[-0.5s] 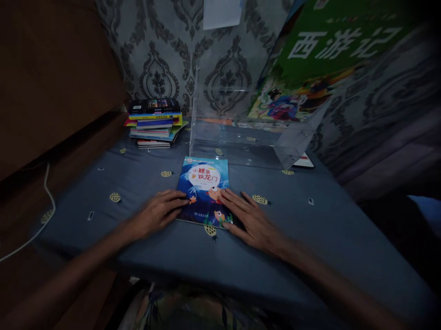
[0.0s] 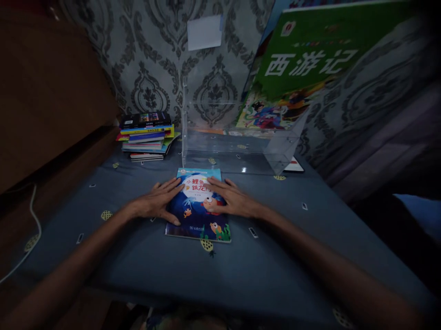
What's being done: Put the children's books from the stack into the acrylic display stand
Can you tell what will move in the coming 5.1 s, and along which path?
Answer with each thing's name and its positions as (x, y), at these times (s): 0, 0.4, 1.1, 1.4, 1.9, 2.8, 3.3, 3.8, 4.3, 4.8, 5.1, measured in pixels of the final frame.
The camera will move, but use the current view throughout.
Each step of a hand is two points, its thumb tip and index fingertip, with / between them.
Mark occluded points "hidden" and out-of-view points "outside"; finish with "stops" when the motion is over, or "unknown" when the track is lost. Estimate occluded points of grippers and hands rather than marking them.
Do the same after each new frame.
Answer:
left hand: (179, 223)/(186, 185) (180, 224)/(186, 184) (179, 223)/(188, 188) (188, 221)/(197, 188) (219, 188)/(221, 180) (187, 185)/(188, 172) (186, 184)/(187, 173) (185, 184)/(187, 172) (181, 197)/(182, 183) (182, 213)/(179, 193) (182, 195)/(178, 189)
right hand: (206, 211)/(202, 185) (205, 203)/(210, 175) unknown

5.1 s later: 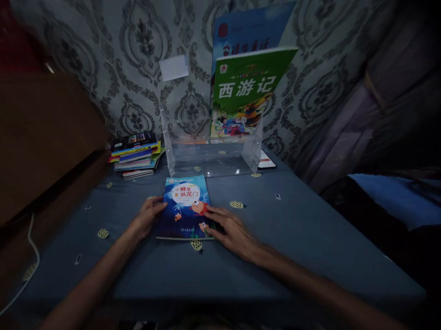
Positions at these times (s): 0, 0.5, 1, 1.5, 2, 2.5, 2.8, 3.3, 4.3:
blue carp picture book: (185, 206) (193, 195) (195, 184) (195, 194) (191, 214) (190, 212) (192, 212) (193, 211) (185, 212)
left hand: (170, 202)/(167, 198) (172, 196)/(174, 186) (173, 163)/(183, 171) (185, 173)/(188, 178) (188, 190)/(188, 189) (211, 232)/(209, 217) (211, 227)/(208, 226) (211, 230)/(208, 223) (175, 251)/(182, 241)
right hand: (205, 228)/(201, 213) (210, 196)/(203, 191) (212, 189)/(209, 194) (209, 202)/(206, 207) (195, 219)/(189, 238) (231, 194)/(223, 192) (235, 193)/(224, 194) (231, 203)/(226, 209) (207, 223)/(198, 217)

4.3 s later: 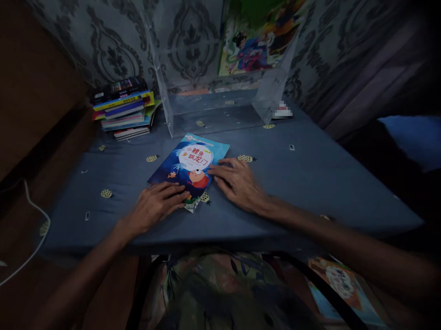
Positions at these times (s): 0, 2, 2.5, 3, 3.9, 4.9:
blue carp picture book: (191, 168) (212, 138) (215, 133) (208, 138) (210, 173) (214, 176)
left hand: (183, 204)/(189, 195) (181, 144)/(179, 128) (191, 134)/(184, 125) (196, 156)/(188, 164) (186, 158)/(197, 152) (183, 161)/(199, 157)
right hand: (216, 177)/(205, 172) (254, 120)/(243, 114) (252, 126)/(237, 122) (249, 135)/(234, 133) (234, 161)/(224, 153) (216, 152)/(217, 142)

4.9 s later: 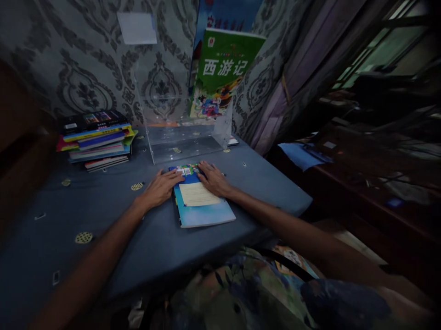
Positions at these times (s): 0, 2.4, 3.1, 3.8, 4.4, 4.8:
blue carp picture book: (199, 194) (228, 188) (201, 160) (249, 16) (228, 50) (222, 58)
left hand: (171, 185)/(185, 179) (216, 208)/(214, 189) (188, 159)/(181, 168) (230, 20)/(220, 30) (219, 53)/(208, 64) (207, 70)/(195, 72)
right hand: (197, 174)/(196, 165) (260, 201)/(247, 185) (227, 154)/(218, 155) (269, 37)/(252, 45) (245, 64)/(234, 67) unknown

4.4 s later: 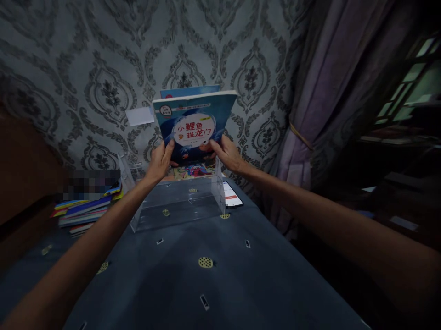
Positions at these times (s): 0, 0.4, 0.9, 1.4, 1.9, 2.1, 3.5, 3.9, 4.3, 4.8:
blue carp picture book: (193, 130) (192, 134) (194, 149) (196, 148) (195, 148) (195, 149) hidden (195, 150) stops
left hand: (173, 139)/(177, 141) (175, 146)/(169, 146) (176, 152)/(169, 152) (175, 150)/(169, 149) stops

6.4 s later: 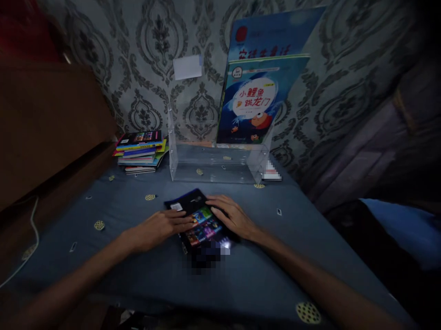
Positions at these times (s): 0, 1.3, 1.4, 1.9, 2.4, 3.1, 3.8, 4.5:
small black book: (200, 225) (209, 224) (209, 226) (210, 222) (209, 224) (207, 222) (213, 247) (228, 208)
left hand: (175, 231)/(195, 226) (198, 215)/(208, 206) (205, 216)/(215, 208) (219, 266)/(239, 261) (199, 218)/(208, 211) (183, 200)/(194, 198) (187, 219)/(198, 213) (196, 217)/(196, 222)
right hand: (212, 209)/(203, 204) (226, 206)/(216, 195) (226, 205)/(216, 194) (219, 210)/(216, 196) (218, 213)/(215, 199) (191, 259)/(181, 247) (203, 313)/(183, 286) (248, 208)/(240, 201)

